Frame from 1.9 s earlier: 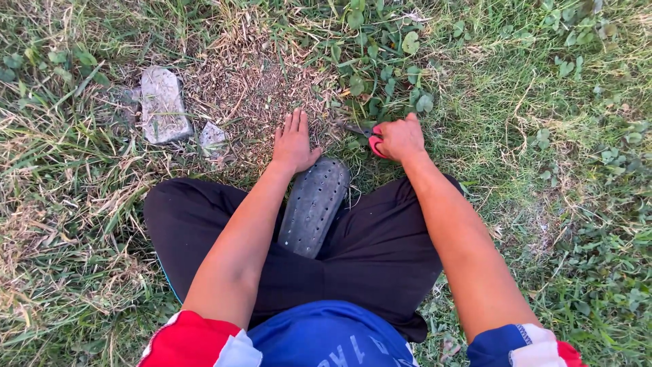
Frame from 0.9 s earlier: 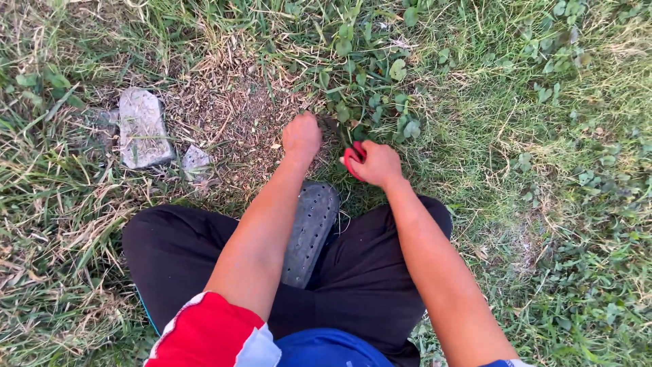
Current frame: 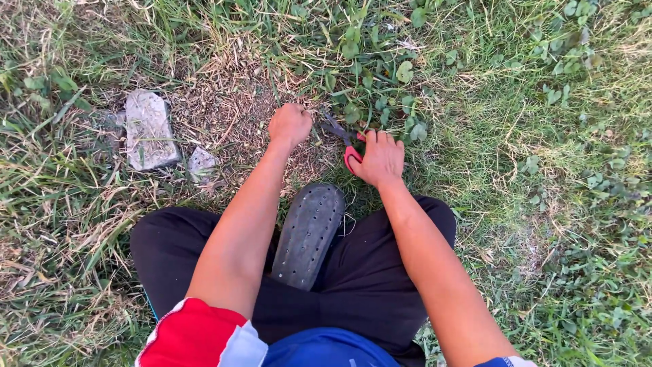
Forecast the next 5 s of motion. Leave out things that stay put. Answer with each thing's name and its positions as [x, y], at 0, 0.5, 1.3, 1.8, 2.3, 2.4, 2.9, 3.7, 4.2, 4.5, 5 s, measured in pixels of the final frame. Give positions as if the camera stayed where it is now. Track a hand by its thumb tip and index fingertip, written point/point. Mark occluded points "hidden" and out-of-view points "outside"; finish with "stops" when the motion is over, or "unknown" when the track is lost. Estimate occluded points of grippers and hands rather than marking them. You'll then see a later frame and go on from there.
red-handled scissors: [347, 139] [332, 128] [343, 126] [338, 139] [338, 144] [337, 144] [337, 145] [331, 132] [324, 125] [318, 120] [324, 131]
left hand: [304, 114]/[305, 115] [308, 118]/[305, 121] [300, 122]/[299, 125] [276, 124]/[265, 112] [289, 158]/[265, 115] [291, 163]/[267, 117] [292, 166]/[266, 120] [280, 162]/[255, 127] stops
right hand: [349, 157]/[369, 140] [336, 145]/[352, 125] [346, 142]/[357, 135] [337, 151]/[349, 138] [341, 162]/[355, 136] [340, 158]/[353, 137] [336, 159]/[352, 140] [338, 146]/[346, 131] [332, 138]/[342, 117] [325, 141]/[338, 116] [332, 142]/[336, 131]

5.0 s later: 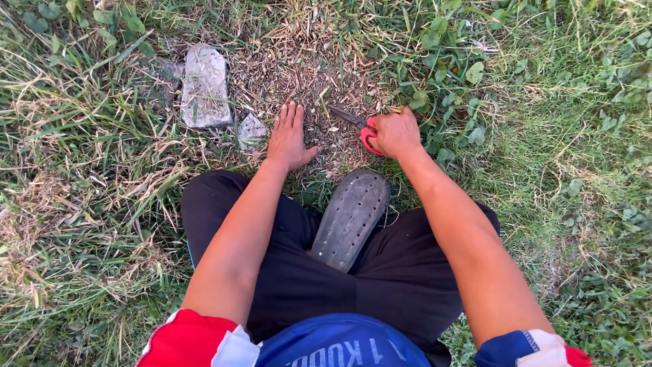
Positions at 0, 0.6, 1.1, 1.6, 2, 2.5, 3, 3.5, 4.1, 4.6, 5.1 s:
red-handled scissors: [362, 124] [350, 117] [332, 118] [328, 115] [323, 118] [313, 116] [319, 120] [318, 122] [313, 99] [333, 110] [319, 97]
left hand: [317, 148]/[298, 104] [298, 126]/[290, 98] [277, 117]/[272, 92] [277, 119]/[268, 90] [274, 118]/[261, 87] [280, 112]/[260, 86] [275, 110]/[254, 86] [273, 110]/[255, 84] [299, 99]/[259, 61] [305, 91]/[257, 56] [310, 100]/[263, 58]
right hand: [368, 137]/[373, 127] [356, 128]/[361, 121] [338, 128]/[348, 114] [331, 132]/[348, 108] [332, 130]/[339, 123] [317, 126]/[326, 115] [327, 131]/[338, 121] [328, 132]/[334, 128] [313, 116]/[333, 91] [332, 122]/[350, 109] [322, 106]/[335, 101]

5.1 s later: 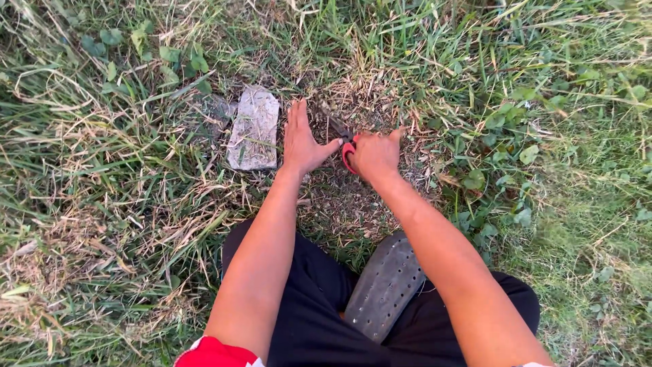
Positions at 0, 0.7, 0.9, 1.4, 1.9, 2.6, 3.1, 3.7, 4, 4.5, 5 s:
red-handled scissors: [347, 140] [355, 128] [365, 145] [376, 145] [389, 151] [419, 126] [407, 127] stops
left hand: [338, 142]/[298, 98] [342, 151]/[307, 103] [342, 152]/[307, 103] [349, 162]/[316, 109] [348, 167]/[317, 118] [356, 158]/[349, 141] [336, 130]/[324, 97] [339, 188]/[334, 161] [318, 132]/[308, 113] [336, 137]/[300, 115] [332, 154]/[309, 172]
right hand: [350, 149]/[362, 145] [358, 133]/[372, 136] [368, 152]/[380, 156] [376, 158]/[388, 159] [385, 158]/[403, 159] [410, 147]/[432, 139] [343, 135]/[349, 103] [347, 189]/[345, 171] [331, 144]/[336, 122] [314, 173]/[318, 131] [331, 198]/[330, 182]

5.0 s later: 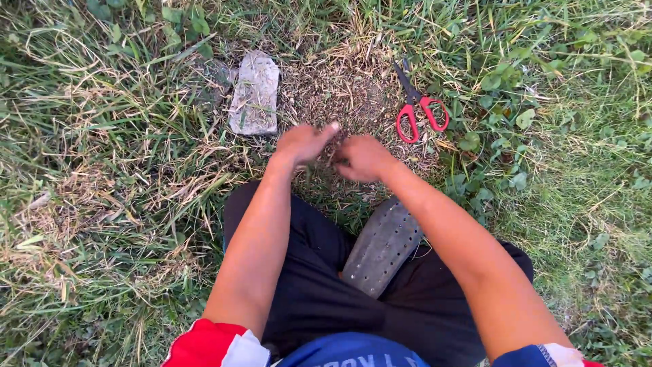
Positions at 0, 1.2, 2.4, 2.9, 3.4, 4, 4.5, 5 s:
left hand: [337, 127]/[314, 146] [327, 118]/[296, 110] [370, 175]/[351, 155] [349, 131]/[334, 116] [345, 145]/[326, 122] [345, 177]/[346, 147] [332, 149]/[327, 134] [347, 146]/[343, 126]
right hand: [335, 171]/[335, 156] [308, 175]/[307, 128] [347, 188]/[356, 151] [341, 144]/[350, 105] [356, 169]/[371, 137] [349, 184]/[368, 142] [319, 191]/[334, 151] [364, 168]/[369, 152]

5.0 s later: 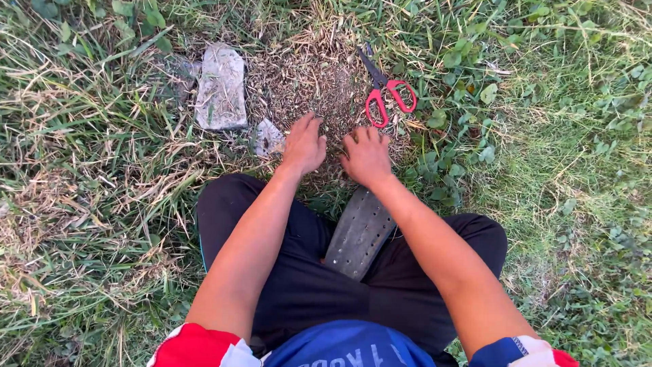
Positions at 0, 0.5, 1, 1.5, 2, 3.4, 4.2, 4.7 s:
handful of grass clippings: hidden hidden [339, 158] [327, 127] [250, 127] [30, 245] hidden hidden
left hand: [322, 138]/[317, 118] [329, 179]/[326, 150] [335, 168]/[336, 163] [329, 131]/[325, 129] [251, 135]/[245, 130] outside [98, 243]/[68, 222] [155, 145]/[60, 117]
right hand: [342, 159]/[345, 142] [332, 174]/[332, 142] [339, 170]/[344, 152] [326, 143]/[320, 128] [257, 147]/[233, 126] [52, 231]/outside [150, 218]/[119, 215] [185, 168]/[156, 112]

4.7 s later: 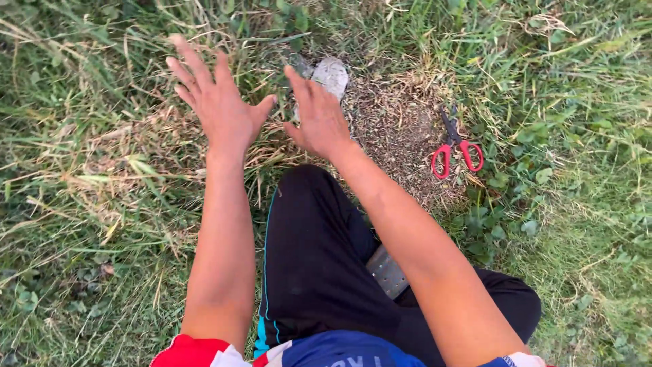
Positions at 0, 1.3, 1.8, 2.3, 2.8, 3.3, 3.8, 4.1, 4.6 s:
red-handled scissors: [453, 141] [441, 147] [444, 172] [438, 172] [436, 182] [435, 181] [435, 182] [429, 180] [429, 174]
left hand: [269, 103]/[220, 51] [402, 165]/[375, 109] [395, 178]/[363, 114] [378, 182]/[368, 126] [377, 185]/[374, 147] [373, 174]/[373, 152] [376, 175]/[375, 147] [376, 175]/[375, 148] [378, 176]/[367, 141]
right hand: [286, 131]/[289, 75] [433, 165]/[465, 151] [433, 190]/[464, 180] [434, 190]/[463, 181] [437, 203]/[460, 189] [435, 200]/[456, 189] [436, 195]/[456, 190] [433, 193]/[445, 190] [433, 192]/[448, 188]

